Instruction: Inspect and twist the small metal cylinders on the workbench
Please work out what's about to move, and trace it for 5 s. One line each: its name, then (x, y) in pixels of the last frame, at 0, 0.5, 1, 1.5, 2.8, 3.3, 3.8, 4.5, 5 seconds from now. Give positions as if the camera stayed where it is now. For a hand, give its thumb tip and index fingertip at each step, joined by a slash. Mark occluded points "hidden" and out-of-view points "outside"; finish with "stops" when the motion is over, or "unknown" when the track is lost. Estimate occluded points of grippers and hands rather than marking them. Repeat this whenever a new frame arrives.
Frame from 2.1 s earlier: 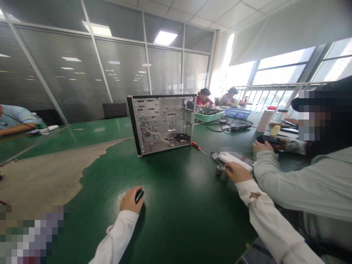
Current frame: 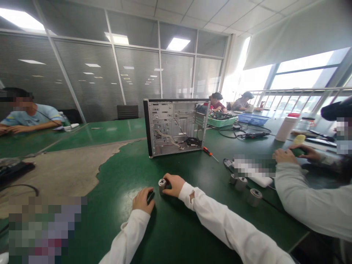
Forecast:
small metal cylinder: (163, 186) (162, 186) (163, 187) (162, 186) (173, 197) (274, 213) (269, 206) stops
right hand: (165, 194)/(164, 182) (172, 193)/(169, 184) (162, 182)/(160, 180) (178, 186)/(175, 180) (172, 203)/(169, 186) (263, 213)/(272, 200) (198, 199)/(191, 187) (256, 189)/(254, 183) (275, 200)/(276, 198)

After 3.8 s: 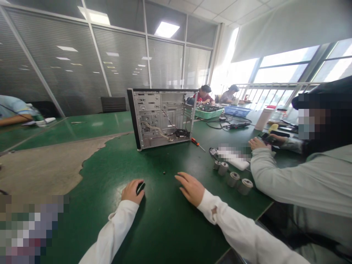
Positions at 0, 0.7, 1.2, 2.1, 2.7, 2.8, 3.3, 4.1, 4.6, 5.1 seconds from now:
small metal cylinder: (233, 179) (233, 179) (233, 179) (220, 173) (149, 180) stops
right hand: (184, 186)/(177, 176) (234, 173)/(233, 168) (249, 181)/(250, 179) (217, 177)/(216, 170) (154, 185)/(154, 166) (159, 182)/(158, 167) (160, 183)/(155, 175) (150, 176)/(148, 173) (152, 170)/(151, 169) (162, 176)/(161, 175)

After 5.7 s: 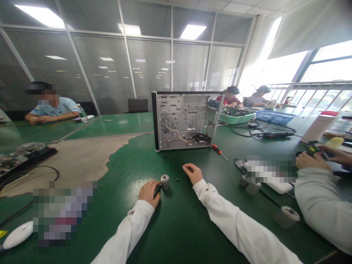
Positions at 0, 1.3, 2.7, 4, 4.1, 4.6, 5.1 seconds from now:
small metal cylinder: (165, 183) (165, 183) (165, 181) (255, 213) (268, 210) (266, 196) (267, 199)
right hand: (184, 168)/(183, 168) (183, 169)/(183, 170) (165, 187)/(166, 173) (255, 217)/(258, 208) (267, 214)/(274, 207) (265, 197)/(274, 195) (261, 196)/(264, 187)

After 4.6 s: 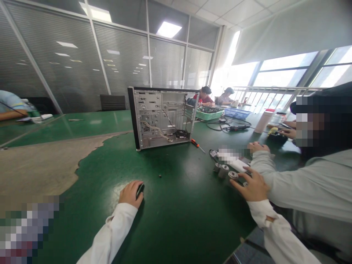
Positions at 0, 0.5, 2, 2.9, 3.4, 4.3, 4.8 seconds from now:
small metal cylinder: hidden hidden hidden (248, 190) (168, 185) (152, 179) (147, 181)
left hand: (140, 193)/(142, 183) (140, 192)/(143, 183) (140, 193)/(143, 184) (140, 193)/(143, 185) (139, 194)/(142, 182) (145, 194)/(145, 180) (150, 187)/(148, 178)
right hand: (232, 179)/(238, 176) (229, 178)/(231, 171) (238, 175)/(235, 173) (244, 189)/(243, 176) (170, 189)/(164, 173) (156, 186)/(151, 173) (150, 185)/(147, 173)

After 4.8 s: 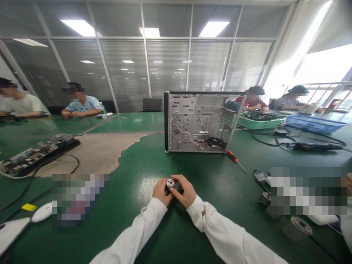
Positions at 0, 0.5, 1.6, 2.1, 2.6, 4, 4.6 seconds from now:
small metal cylinder: (171, 186) (169, 187) (170, 185) (169, 185) (174, 191) (315, 251) (315, 251)
left hand: (172, 192)/(172, 181) (173, 192)/(171, 183) (167, 194)/(167, 181) (167, 193)/(167, 181) (167, 196)/(173, 188) (169, 196)/(174, 192) (169, 195)/(174, 192)
right hand: (173, 190)/(171, 177) (173, 187)/(170, 183) (188, 187)/(185, 182) (188, 187)/(185, 182) (176, 200)/(177, 180) (195, 208)/(185, 194) (255, 222)/(245, 212)

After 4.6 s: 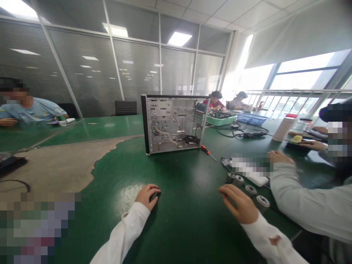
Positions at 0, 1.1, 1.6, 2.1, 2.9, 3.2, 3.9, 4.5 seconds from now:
small metal cylinder: (250, 193) (250, 193) (250, 193) (217, 190) (167, 186) (151, 188) stops
left hand: (155, 198)/(160, 193) (156, 197)/(160, 193) (156, 197)/(160, 193) (156, 197)/(160, 193) (154, 199)/(156, 183) (153, 195)/(150, 181) (154, 190)/(151, 183) (151, 189)/(148, 182)
right hand: (226, 198)/(219, 192) (265, 200)/(262, 197) (264, 197)/(262, 194) unknown

